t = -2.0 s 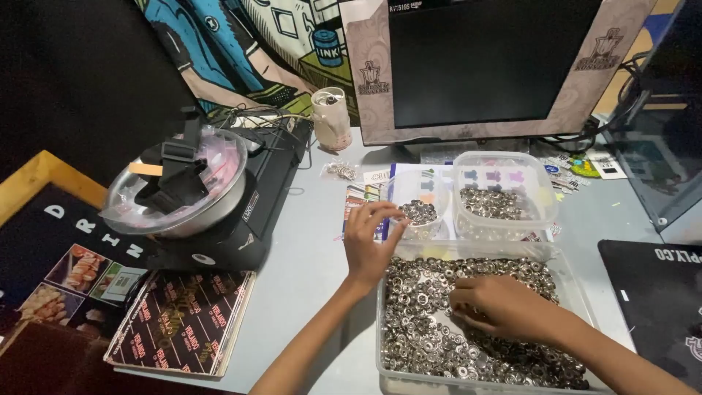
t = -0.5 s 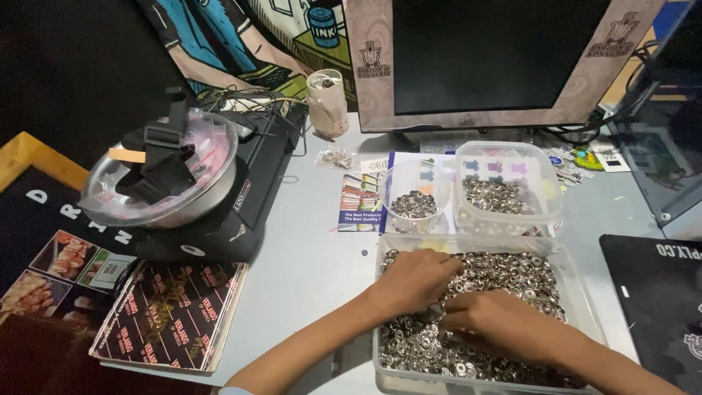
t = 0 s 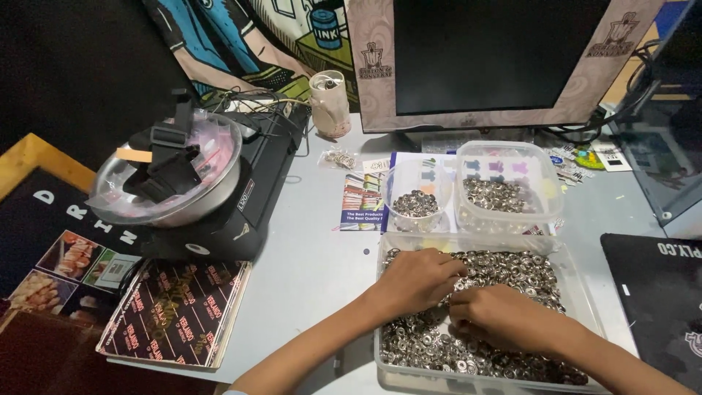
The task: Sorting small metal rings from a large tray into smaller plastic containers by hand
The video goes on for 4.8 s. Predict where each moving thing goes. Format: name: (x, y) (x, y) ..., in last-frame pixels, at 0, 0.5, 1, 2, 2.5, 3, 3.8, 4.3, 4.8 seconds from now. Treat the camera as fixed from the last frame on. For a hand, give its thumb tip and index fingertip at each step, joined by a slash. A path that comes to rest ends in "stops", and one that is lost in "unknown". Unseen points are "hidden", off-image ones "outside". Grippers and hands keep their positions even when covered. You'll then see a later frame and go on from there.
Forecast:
small silver metal ring: hidden (459, 254) (447, 241) hidden hidden hidden hidden hidden hidden
left hand: (455, 282)/(462, 273) (461, 261)/(462, 248) (441, 247)/(445, 239) (440, 250)/(445, 253) (432, 253)/(443, 261) (437, 258)/(443, 265) (437, 261)/(460, 253) (457, 276)/(459, 263) (452, 273)/(453, 266)
right hand: (455, 328)/(463, 329) (465, 265)/(461, 257) (467, 264)/(458, 252) (456, 331)/(450, 327) (454, 344)/(442, 333) (468, 324)/(446, 326) (461, 325)/(446, 319) (463, 274)/(456, 269) (464, 271)/(463, 255)

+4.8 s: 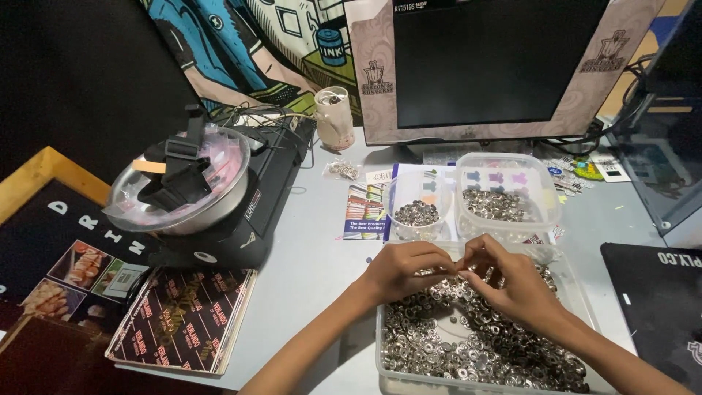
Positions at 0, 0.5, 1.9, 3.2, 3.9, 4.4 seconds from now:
small silver metal ring: (457, 270) (416, 226) hidden hidden hidden hidden
small silver metal ring: hidden hidden hidden (452, 275) (410, 219) hidden
left hand: (451, 280)/(452, 273) (417, 231)/(419, 222) (440, 260)/(442, 256) (444, 279)/(450, 274) (410, 220)/(406, 218) (411, 227)/(413, 220)
right hand: (463, 279)/(462, 263) (456, 318)/(442, 308) (461, 303)/(458, 305) (460, 284)/(453, 278) (456, 297)/(451, 297) (458, 314)/(452, 309)

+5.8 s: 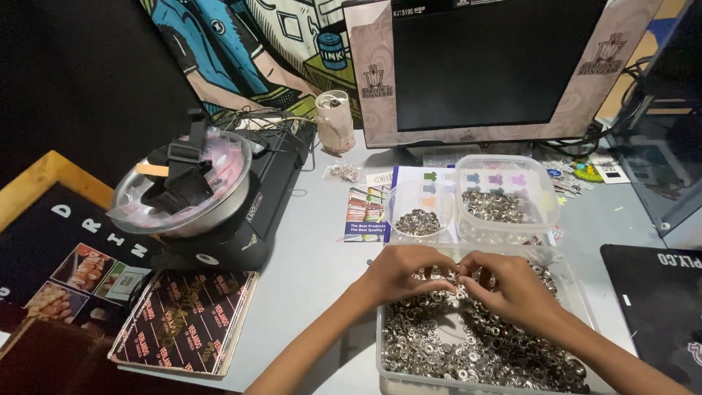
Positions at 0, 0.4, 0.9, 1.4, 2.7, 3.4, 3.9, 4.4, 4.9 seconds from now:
small silver metal ring: (457, 278) (456, 275) (404, 217) hidden hidden hidden hidden hidden hidden
small silver metal ring: hidden hidden hidden hidden hidden (446, 286) (448, 285) (515, 215) hidden
left hand: (452, 294)/(455, 273) (448, 285)/(453, 276) (404, 220)/(400, 215) (422, 237)/(426, 230) (429, 295)/(440, 291) (440, 284)/(441, 281) (439, 285)/(441, 282) (439, 300)/(441, 289) (432, 302)/(438, 291)
right hand: (463, 283)/(459, 282) (460, 283)/(458, 274) (534, 286)/(501, 269) (490, 319)/(465, 301) (466, 302)/(453, 290) (457, 290)/(451, 284) (458, 287)/(453, 285) (518, 219)/(510, 210) (450, 347)/(440, 340)

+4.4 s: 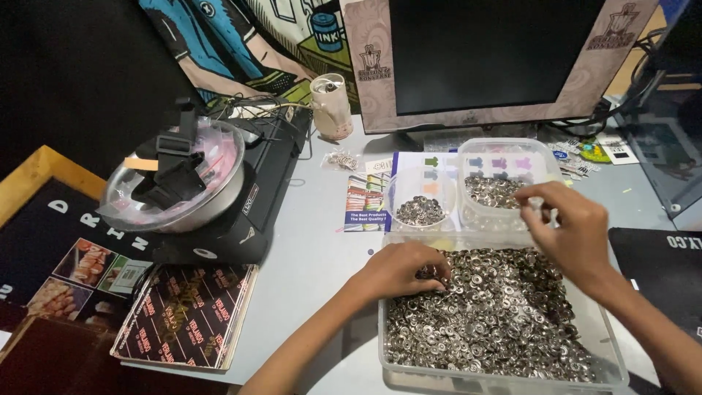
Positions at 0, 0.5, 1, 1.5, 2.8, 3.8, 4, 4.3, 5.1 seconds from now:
small silver metal ring: hidden hidden hidden hidden (456, 281) (453, 277) (453, 276) (454, 273) (515, 203)
right hand: (524, 206)/(515, 197) (454, 340)/(444, 332) (478, 285)/(470, 275) (494, 287)/(485, 288) (465, 285)/(452, 274) (465, 279)/(455, 277) (463, 280)/(458, 281) (464, 279)/(458, 280) (517, 213)/(510, 201)

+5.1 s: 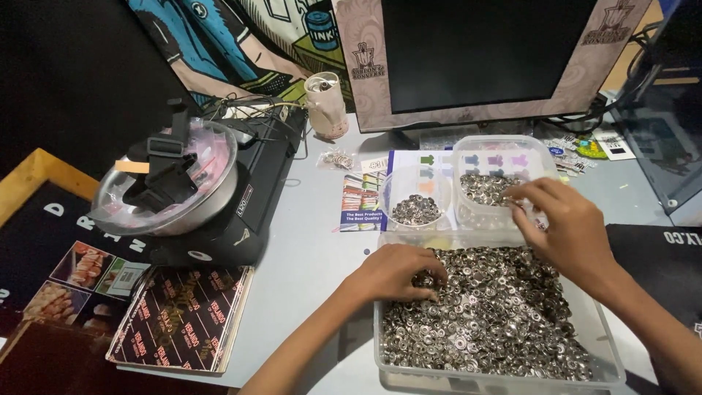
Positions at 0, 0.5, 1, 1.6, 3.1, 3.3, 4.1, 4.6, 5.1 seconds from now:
left hand: (433, 299)/(442, 280) (429, 283)/(442, 280) (436, 285)/(441, 278) (430, 280)/(440, 275) (441, 285)/(443, 276) (446, 286)/(446, 277) (440, 284)/(443, 277) (437, 291)/(441, 281) (429, 290)/(438, 286)
right hand: (513, 210)/(506, 198) (479, 294)/(457, 269) (528, 299)/(523, 308) (475, 351)/(451, 351) (466, 282)/(450, 278) (463, 279)/(449, 272) (451, 298)/(441, 285) (460, 291)/(443, 283) (486, 242)/(495, 184)

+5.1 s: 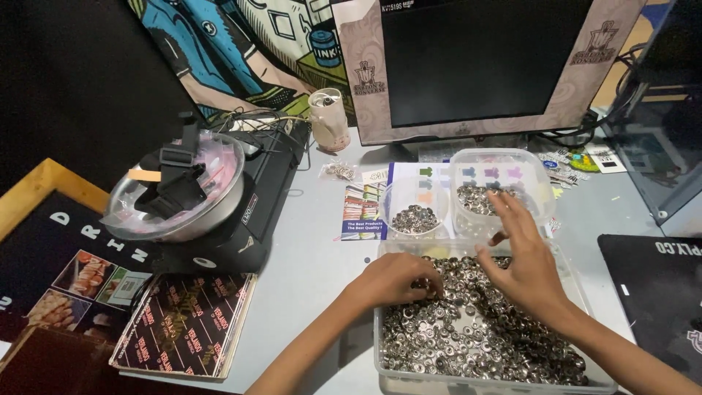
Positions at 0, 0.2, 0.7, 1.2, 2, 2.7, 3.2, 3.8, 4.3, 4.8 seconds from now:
small silver metal ring: hidden hidden hidden hidden hidden hidden (452, 289) (460, 256) hidden hidden
left hand: (427, 297)/(437, 293) (428, 296)/(439, 292) (435, 301)/(438, 293) (431, 305)/(444, 283) (425, 292)/(435, 289) (434, 296)/(438, 287) (440, 290)/(444, 282) (436, 290)/(436, 283) (423, 291)/(433, 284) (428, 290)/(431, 286)
right hand: (482, 249)/(489, 194) (479, 251)/(481, 204) (475, 284)/(474, 266) (451, 342)/(449, 341) (465, 306)/(463, 306) (461, 309)/(456, 309) (460, 298)/(448, 287) (471, 264)/(460, 255) (473, 261)/(462, 246) (462, 335)/(461, 335)

